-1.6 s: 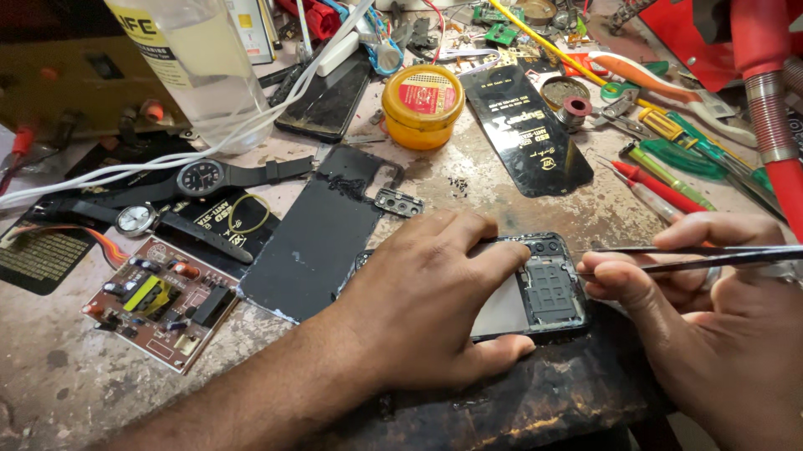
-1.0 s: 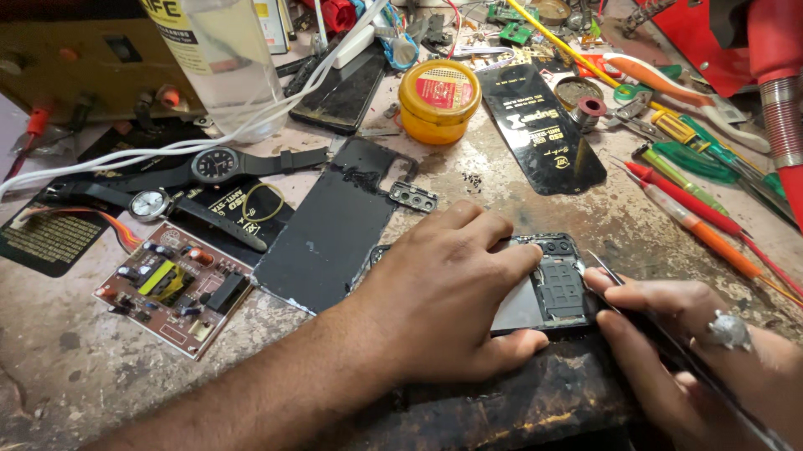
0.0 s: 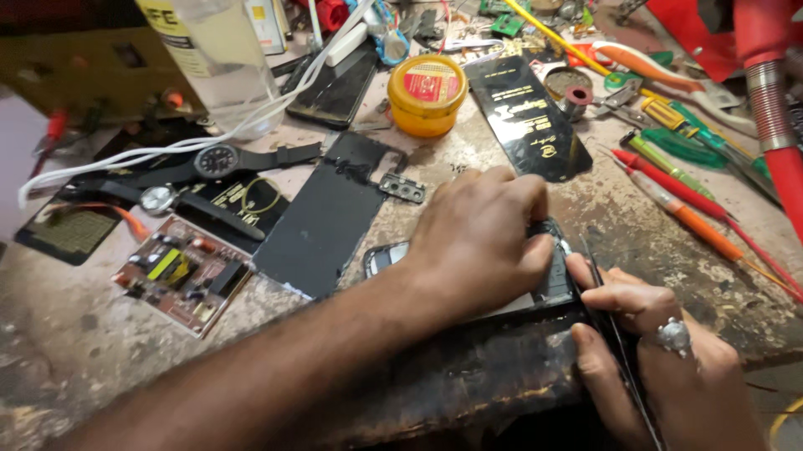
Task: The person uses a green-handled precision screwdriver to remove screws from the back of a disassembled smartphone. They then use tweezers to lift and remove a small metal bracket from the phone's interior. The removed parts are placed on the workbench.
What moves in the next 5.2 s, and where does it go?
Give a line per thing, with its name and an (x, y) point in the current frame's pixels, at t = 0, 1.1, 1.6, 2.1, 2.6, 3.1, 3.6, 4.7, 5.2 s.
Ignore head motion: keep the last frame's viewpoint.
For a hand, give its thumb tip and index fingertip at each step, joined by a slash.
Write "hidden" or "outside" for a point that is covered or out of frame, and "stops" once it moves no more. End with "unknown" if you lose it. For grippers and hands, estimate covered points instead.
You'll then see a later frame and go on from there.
metal tweezers: (626, 357) (706, 312) (710, 276) (720, 283) (714, 288) (704, 292) (643, 341) (697, 338) (691, 296)
left hand: (548, 241)/(540, 218) (551, 248)/(549, 215) (550, 246)/(548, 215) (549, 247)/(559, 234) (542, 243)/(555, 238) (535, 237)/(553, 233) (534, 243)/(553, 241) (536, 243)/(544, 224) (573, 313)/(538, 227)
right hand: (579, 329)/(604, 302) (648, 297)/(640, 271) (643, 267)/(648, 254) (640, 274)/(645, 264) (641, 278)/(663, 250) (619, 277)/(655, 261) (590, 310)/(599, 287) (635, 304)/(654, 274) (625, 282)/(633, 256)

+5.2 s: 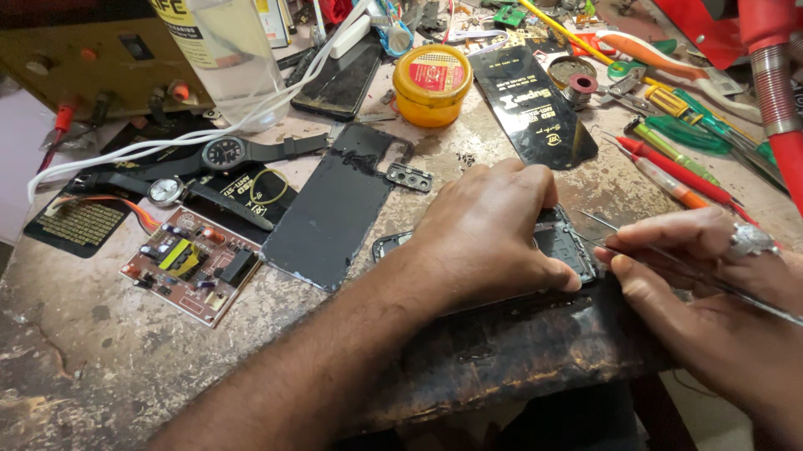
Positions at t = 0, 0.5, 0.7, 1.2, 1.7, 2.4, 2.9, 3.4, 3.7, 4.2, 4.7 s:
metal tweezers: (696, 274) (696, 251) (697, 250) (707, 278) (708, 232) (655, 325) (669, 314) (698, 280) (691, 282) (698, 266) (688, 288)
left hand: (582, 292)/(546, 210) (581, 307)/(546, 214) (578, 308)/(545, 214) (578, 297)/(541, 202) (571, 299)/(542, 197) (567, 300)/(560, 231) (569, 302)/(564, 233) (573, 300)/(570, 218) (570, 302)/(577, 230) (578, 298)/(552, 215) (574, 294)/(549, 208)
right hand: (631, 263)/(639, 237) (633, 259)/(630, 223) (624, 257)/(609, 220) (632, 266)/(625, 230) (631, 243)/(611, 219) (599, 297)/(601, 255) (607, 279)/(614, 237) (627, 270)/(609, 239) (637, 268)/(624, 236) (649, 260)/(639, 230) (624, 272)/(607, 238)

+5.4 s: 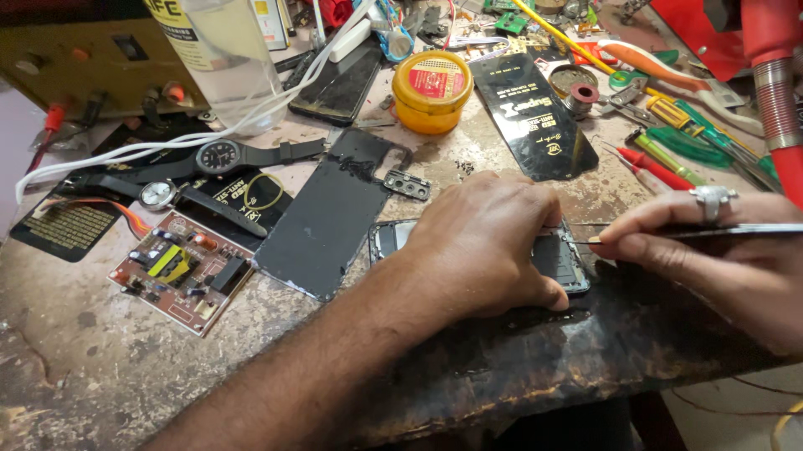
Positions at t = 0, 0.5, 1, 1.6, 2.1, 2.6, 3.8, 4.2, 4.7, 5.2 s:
disassembled black smartphone: (479, 261) (480, 263) (484, 268) (486, 281) (484, 277) (479, 279) stops
metal tweezers: (696, 233) (631, 333) (632, 341) (650, 346) (657, 346) (683, 360) (667, 321) (701, 276) (651, 327) (652, 328)
left hand: (564, 313)/(545, 229) (566, 305)/(546, 230) (576, 313)/(551, 233) (567, 255)/(564, 197) (572, 235)/(568, 226) (565, 233)/(565, 218) (559, 229)/(563, 213) stops
right hand: (628, 249)/(613, 240) (593, 313)/(583, 271) (608, 330)/(590, 278) (616, 326)/(601, 277) (610, 309)/(608, 274) (605, 309)/(608, 274) (593, 279)/(598, 261) (604, 262)/(615, 258) (581, 285)/(589, 265) (581, 282)/(588, 263)

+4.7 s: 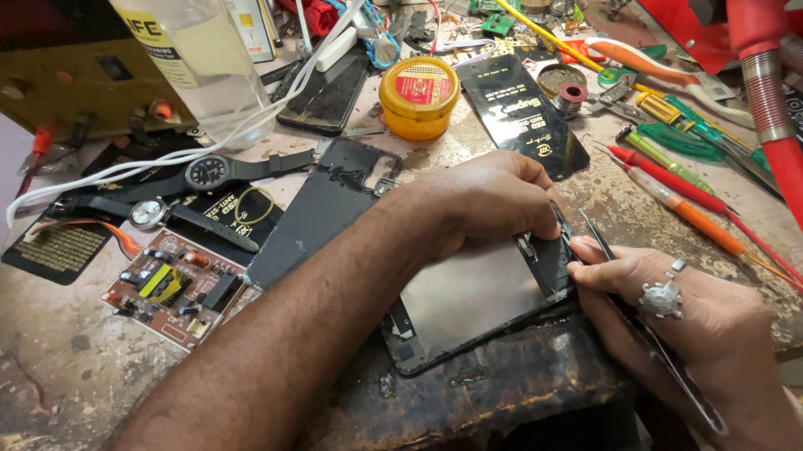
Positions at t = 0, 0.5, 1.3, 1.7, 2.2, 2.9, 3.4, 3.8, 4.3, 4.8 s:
disassembled black smartphone: (473, 286) (475, 285) (476, 284) (476, 284) (478, 285) (476, 286) (472, 281) (476, 280) (478, 270) (490, 283)
metal tweezers: (650, 328) (650, 330) (659, 325) (688, 316) (693, 284) (696, 281) (627, 309) (622, 260) (629, 233) (691, 196)
left hand: (553, 232)/(555, 217) (554, 230)/(558, 216) (553, 227)/(558, 215) (553, 227)/(557, 218) (555, 228)/(556, 218) (554, 227)/(555, 220) (537, 214)/(560, 207) (516, 192)/(537, 192) (512, 185)/(524, 189) (529, 170)/(550, 183)
right hand: (578, 288)/(585, 268) (577, 285)/(584, 266) (584, 293)/(584, 264) (593, 277)/(590, 262) (596, 260)/(608, 255) (596, 259)/(602, 253) (575, 281)/(563, 251) (579, 249)/(562, 227) (569, 221)/(564, 201) (607, 188)/(598, 160)

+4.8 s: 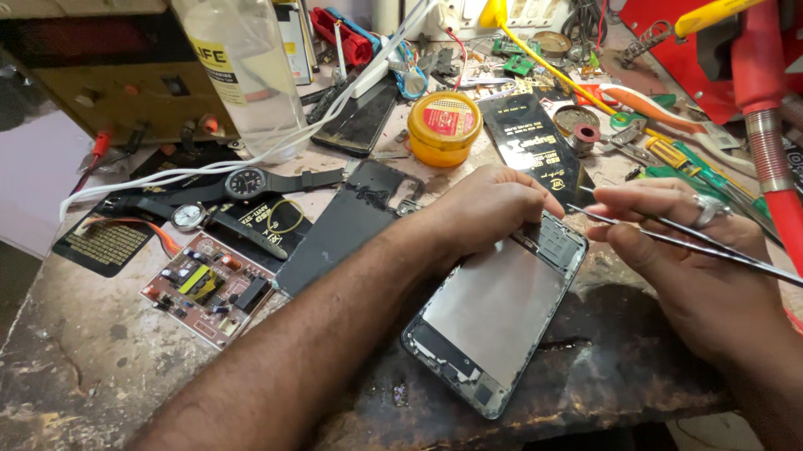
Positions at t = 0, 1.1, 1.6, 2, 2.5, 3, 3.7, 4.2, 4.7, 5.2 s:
disassembled black smartphone: (497, 308) (529, 185) (656, 189) (619, 207) (624, 246) (582, 213) (494, 279) (483, 290) (514, 290) (521, 284)
metal tweezers: (690, 241) (608, 270) (675, 289) (740, 307) outside (758, 324) (739, 236) (716, 240) (722, 211) (724, 205)
left hand: (540, 205)/(559, 218) (454, 67)/(454, 67) (469, 142)/(468, 144) (616, 230)/(605, 197) (583, 170)/(576, 176) (557, 157)/(549, 117) (534, 221)/(542, 183) (530, 237)/(530, 204) (549, 235)/(548, 187) (553, 228)/(548, 179)
right hand: (613, 228)/(605, 200) (603, 240)/(592, 231) (693, 229)/(728, 209) (666, 244)/(694, 246) (726, 240)/(779, 250) (661, 268)/(710, 271) (797, 200)/(669, 194) (637, 247)/(664, 223) (649, 214)/(693, 189) (646, 208)/(691, 187)

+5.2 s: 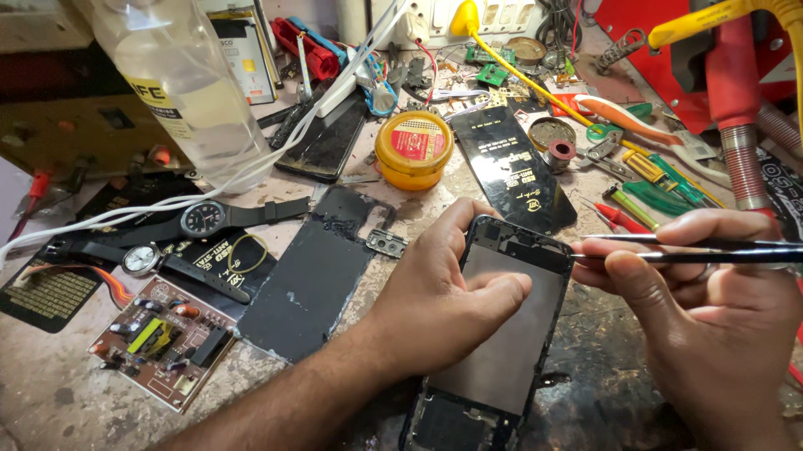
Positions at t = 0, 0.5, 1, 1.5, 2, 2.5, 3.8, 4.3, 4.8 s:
disassembled black smartphone: (494, 338) (498, 339) (494, 339) (494, 336) (496, 342) (497, 348) (487, 377) stops
metal tweezers: (703, 252) (698, 269) (707, 221) (696, 222) (652, 267) (618, 294) (621, 297) (640, 268) (629, 282)
left hand: (525, 278)/(520, 221) (525, 282)/(513, 223) (527, 278)/(513, 219) (531, 278)/(524, 224) (539, 298)/(543, 253) (536, 304)/(537, 268) (523, 326)/(522, 298) (530, 327)/(532, 301) (527, 327)/(529, 309)
right hand: (622, 251)/(668, 229) (613, 256)/(670, 238) (621, 238)/(662, 207) (624, 241)/(650, 200) (566, 269)/(595, 248) (548, 282)/(569, 270) (525, 267)/(560, 271) (548, 252)/(568, 238) (539, 276)/(556, 258)

